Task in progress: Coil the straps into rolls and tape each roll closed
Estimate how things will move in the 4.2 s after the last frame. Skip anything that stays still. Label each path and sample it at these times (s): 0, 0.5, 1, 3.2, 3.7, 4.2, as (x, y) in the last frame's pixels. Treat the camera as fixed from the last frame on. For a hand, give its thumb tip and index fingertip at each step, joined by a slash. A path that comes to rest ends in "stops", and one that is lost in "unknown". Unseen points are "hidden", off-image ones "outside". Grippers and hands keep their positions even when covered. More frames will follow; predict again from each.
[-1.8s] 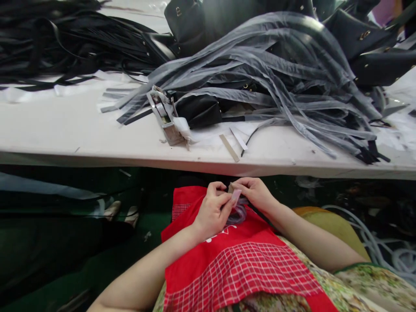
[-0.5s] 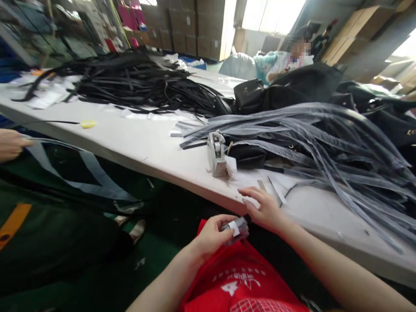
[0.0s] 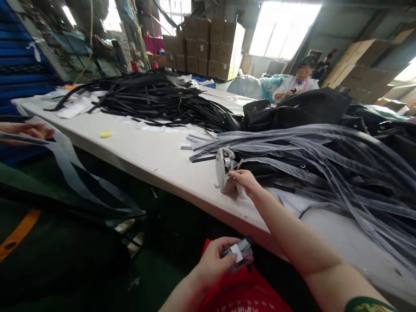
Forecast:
black strap in translucent sleeve: (241, 253) (240, 246) (246, 232) hidden hidden hidden
black strap in translucent sleeve: hidden hidden hidden hidden (359, 182) outside
white paper strip: (237, 253) (238, 246) (245, 234) hidden hidden hidden
left hand: (244, 256)/(243, 244) (244, 248)/(242, 236) (251, 242)/(247, 224) unknown
right hand: (229, 173)/(228, 176) (235, 193)/(236, 200) (249, 242)/(250, 251) (305, 148)/(303, 144) (397, 207)/(377, 192) outside

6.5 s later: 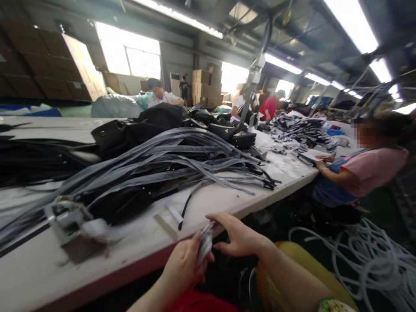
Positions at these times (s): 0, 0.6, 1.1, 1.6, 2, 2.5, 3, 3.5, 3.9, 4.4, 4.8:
black strap in translucent sleeve: (205, 243) (193, 231) (176, 222) (181, 249) (176, 301) outside outside outside outside outside outside
white paper strip: (176, 214) (176, 214) (176, 214) (176, 214) (176, 214) (176, 214) hidden hidden hidden hidden (159, 231)
tan and white paper strip: (166, 226) (166, 226) (166, 226) (166, 226) (166, 226) (166, 226) (152, 262) (156, 237) (154, 238) (156, 231) (156, 230)
left hand: (200, 234)/(212, 265) (180, 219)/(197, 246) unknown
right hand: (214, 245)/(206, 221) (204, 233)/(203, 222) (194, 251)/(187, 270) (191, 238)/(182, 252) (174, 311)/(182, 296) (170, 223)/(174, 224) (164, 255)/(165, 255) (162, 238)/(163, 237) (162, 239)/(164, 239) (165, 230)/(168, 230) (166, 232)/(170, 233)

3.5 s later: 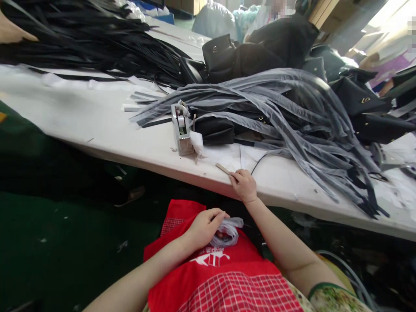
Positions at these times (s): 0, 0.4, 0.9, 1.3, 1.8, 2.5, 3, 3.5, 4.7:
black strap in translucent sleeve: (227, 232) (225, 230) (224, 229) (224, 227) (225, 229) (232, 239) (231, 236) (226, 235) (189, 199)
white paper strip: hidden hidden hidden (237, 170) (236, 188) (234, 221) (231, 221) (228, 226) (186, 199)
tan and white paper strip: (226, 171) (224, 171) (226, 166) (236, 167) stops
left hand: (227, 213)/(230, 220) (225, 210)/(229, 217) (224, 210)/(228, 218) (224, 209)/(229, 216) (226, 211)/(231, 217) (237, 229)/(237, 232) (231, 223)/(229, 227) (232, 237)/(229, 229) (187, 203)/(191, 195)
right hand: (230, 175)/(229, 174) (229, 175)/(229, 176) (233, 171)/(233, 172) (247, 176)/(246, 178) (232, 234)/(234, 238) (234, 208)/(235, 216) (236, 216)/(232, 222) (231, 230)/(224, 227) (181, 158)/(185, 164)

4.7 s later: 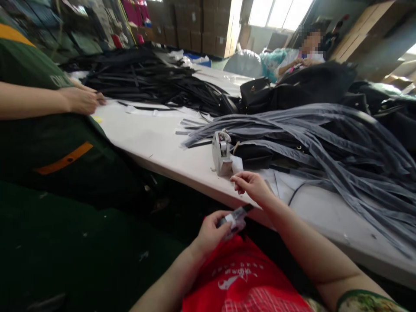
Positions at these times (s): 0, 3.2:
left hand: (235, 224)/(235, 216) (311, 269)/(315, 270)
right hand: (231, 180)/(232, 186) (327, 277)/(309, 253)

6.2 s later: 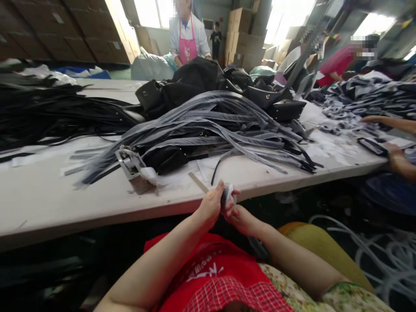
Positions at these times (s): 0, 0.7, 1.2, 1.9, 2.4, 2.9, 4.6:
black strap in translucent sleeve: (227, 198) (222, 187) (227, 213) (216, 215) (207, 252) (201, 243) (205, 251)
tan and white paper strip: (198, 182) (198, 182) (198, 182) (198, 182) (198, 182) (193, 196) hidden
left hand: (223, 181)/(240, 194) (210, 165)/(229, 178) (226, 206)/(216, 224) (206, 202)/(212, 203) (199, 238)/(200, 244) (198, 233)/(204, 236) (210, 252)/(212, 246)
right hand: (223, 219)/(220, 222) (220, 208)/(215, 216) (233, 213)/(235, 214) (216, 215)/(214, 218) (199, 188)/(199, 186) (206, 194)/(206, 198) (207, 245)/(217, 247)

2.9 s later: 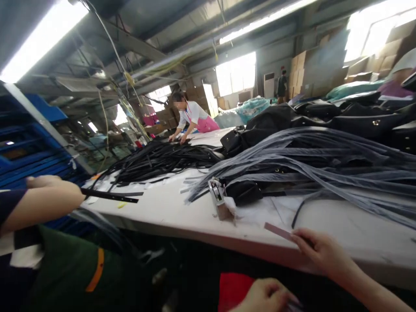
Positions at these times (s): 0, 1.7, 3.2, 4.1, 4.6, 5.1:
black strap in translucent sleeve: (291, 302) outside outside (290, 307) (240, 262) (234, 264)
tan and white paper strip: (280, 232) hidden (312, 309) (294, 294) (235, 248) (231, 253)
left hand: (287, 285)/(294, 295) outside outside/(301, 305) (293, 287)/(294, 281) (235, 246)/(238, 249) (230, 247)/(234, 247)
right hand: (291, 236)/(291, 241) (304, 308)/outside outside outside/(289, 287) (244, 223)/(241, 224) (221, 198)/(222, 200)

